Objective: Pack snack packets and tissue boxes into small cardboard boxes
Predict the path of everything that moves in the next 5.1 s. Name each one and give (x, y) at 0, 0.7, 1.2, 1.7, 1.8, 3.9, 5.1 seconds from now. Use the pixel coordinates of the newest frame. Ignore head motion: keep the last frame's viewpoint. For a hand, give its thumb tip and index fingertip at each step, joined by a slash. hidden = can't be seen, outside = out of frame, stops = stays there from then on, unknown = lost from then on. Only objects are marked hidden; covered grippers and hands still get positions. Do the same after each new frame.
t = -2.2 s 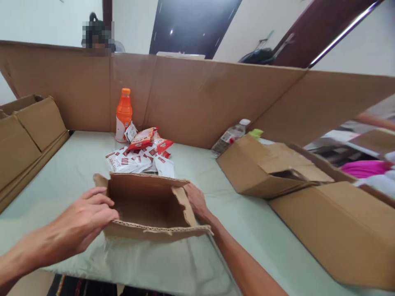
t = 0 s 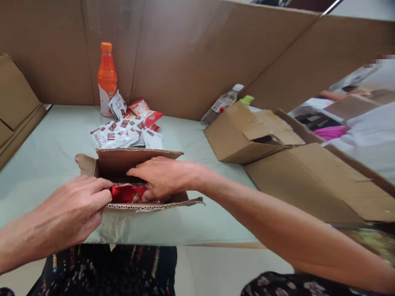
small taped cardboard box: (141, 181) (145, 185) (147, 191) (147, 191) (142, 190) (149, 194) (143, 180)
red snack packet: (130, 193) (147, 191) stops
white chocolate-print packet: (152, 139) (152, 139) (158, 148) (159, 157) (137, 169) hidden (144, 185)
white chocolate-print packet: (106, 136) (106, 136) (106, 136) (106, 136) (106, 136) (153, 175) (139, 177)
left hand: (96, 202)/(106, 210) (111, 205)/(126, 203) (116, 205)/(126, 209) (113, 207)/(118, 213) (111, 210)/(117, 215) (112, 206)/(117, 208) (98, 207)/(88, 177)
right hand: (141, 199)/(130, 185) (167, 155)/(159, 165) (157, 139)/(154, 145) (189, 159)/(167, 160) (158, 168)/(147, 173) (196, 170)/(170, 179) (154, 151)/(149, 153)

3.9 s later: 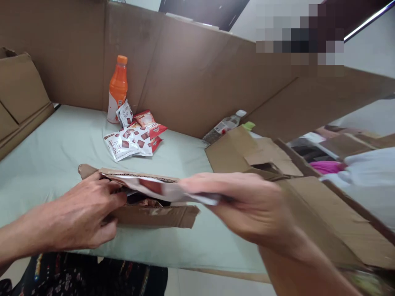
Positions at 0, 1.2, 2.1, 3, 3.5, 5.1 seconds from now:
small taped cardboard box: (148, 206) (143, 191) (121, 196) (261, 213) (266, 204) (266, 204)
small cardboard box with barcode: (6, 122) (6, 122) hidden hidden hidden (125, 195)
white chocolate-print packet: (157, 188) (139, 187) hidden hidden hidden hidden
left hand: (110, 213)/(115, 217) (94, 213)/(90, 181) (98, 205)/(111, 184) (170, 218)/(186, 206) (157, 234)/(162, 216) (75, 204)/(91, 213)
right hand: (202, 190)/(174, 195) (158, 163)/(152, 163) (154, 222)/(149, 185) (295, 235)/(311, 226) (252, 209)/(288, 194) (147, 155)/(147, 153)

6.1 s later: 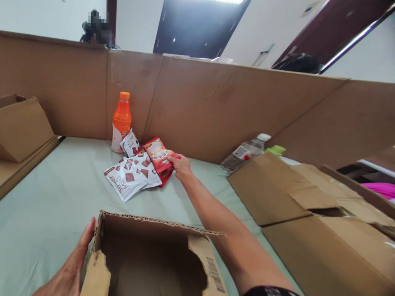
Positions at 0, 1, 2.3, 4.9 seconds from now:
small cardboard box with barcode: (153, 283) (149, 284) outside hidden
red snack packet: (160, 155) (236, 253) (142, 286) outside
red snack packet: (165, 175) (165, 175) (165, 175) outside
right hand: (169, 151)/(170, 152) (237, 250)/(235, 241) (159, 282)/(159, 287) outside

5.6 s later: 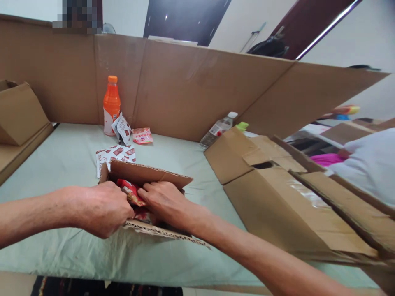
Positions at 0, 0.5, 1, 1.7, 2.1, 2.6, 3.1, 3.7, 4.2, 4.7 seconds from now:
small cardboard box with barcode: (148, 204) (145, 201) (146, 202) (139, 195) (190, 209) (218, 151) (215, 155) stops
small cardboard box with torn flaps: (20, 112) (20, 112) (20, 112) (20, 112) (20, 112) (20, 112) (20, 112) (10, 110) (15, 115) (107, 222)
red snack packet: (131, 193) (150, 195) (150, 195) hidden hidden hidden hidden hidden hidden hidden
left hand: (110, 221)/(113, 231) (96, 206)/(99, 172) (105, 201)/(105, 176) (107, 205)/(117, 184) (156, 195)/(166, 178) (165, 211)/(171, 198) (173, 222)/(171, 205) (32, 121)/outside (3, 119)/outside (49, 241)/(43, 250)
right hand: (147, 203)/(144, 203) (190, 186)/(182, 172) (178, 176)/(168, 184) (167, 235)/(159, 201) (208, 236)/(211, 210) (215, 156)/(223, 151) (179, 182)/(180, 173) (127, 179)/(126, 169) (127, 175)/(127, 167) (130, 167)/(130, 163)

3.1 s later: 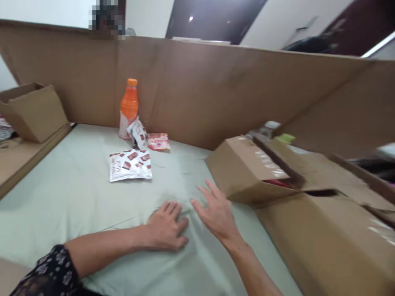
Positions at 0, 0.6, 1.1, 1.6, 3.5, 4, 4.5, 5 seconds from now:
small cardboard box with torn flaps: (36, 113) (35, 112) (39, 118) (118, 231) (133, 228) (133, 228) (133, 228) (126, 207)
pair of white Super Meal packets: (130, 164) (130, 164) (130, 164) (126, 164) (138, 166) (147, 178) (137, 187) (122, 202)
left hand: (188, 242)/(187, 221) (52, 121)/(25, 102) (27, 119)/(11, 122) (55, 247)/(49, 256) (125, 171)/(123, 166) (123, 163)/(121, 159) (73, 241)/(96, 224) (89, 224)/(84, 237)
right hand: (198, 197)/(200, 185) (138, 185)/(138, 175) (139, 181)/(139, 172) (143, 174)/(143, 168) (141, 165)/(145, 167) (162, 186)/(161, 190) unknown

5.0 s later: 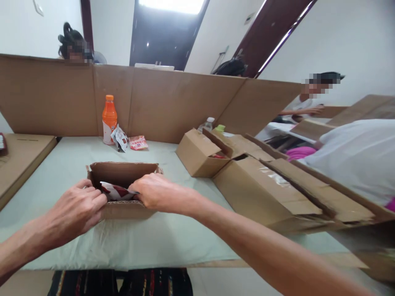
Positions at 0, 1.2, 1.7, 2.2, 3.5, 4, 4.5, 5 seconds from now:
small cardboard box with torn flaps: (123, 191) hidden hidden hidden (137, 191) (139, 194) (141, 196) (129, 191)
pair of white Super Meal packets: (118, 192) (130, 214) (130, 214) (130, 214) (130, 214) (130, 214) hidden hidden
crumpled white chocolate-print packet: (120, 138) (119, 143) (143, 165) (172, 194) (134, 198) stops
small pink snack packet: (138, 143) (138, 143) (138, 143) (138, 143) (138, 143) (143, 148) (156, 160) (131, 185)
right hand: (141, 196)/(140, 204) (114, 135)/(113, 139) (142, 158)/(139, 162) (168, 187)/(164, 189) (151, 133)/(147, 138) unknown

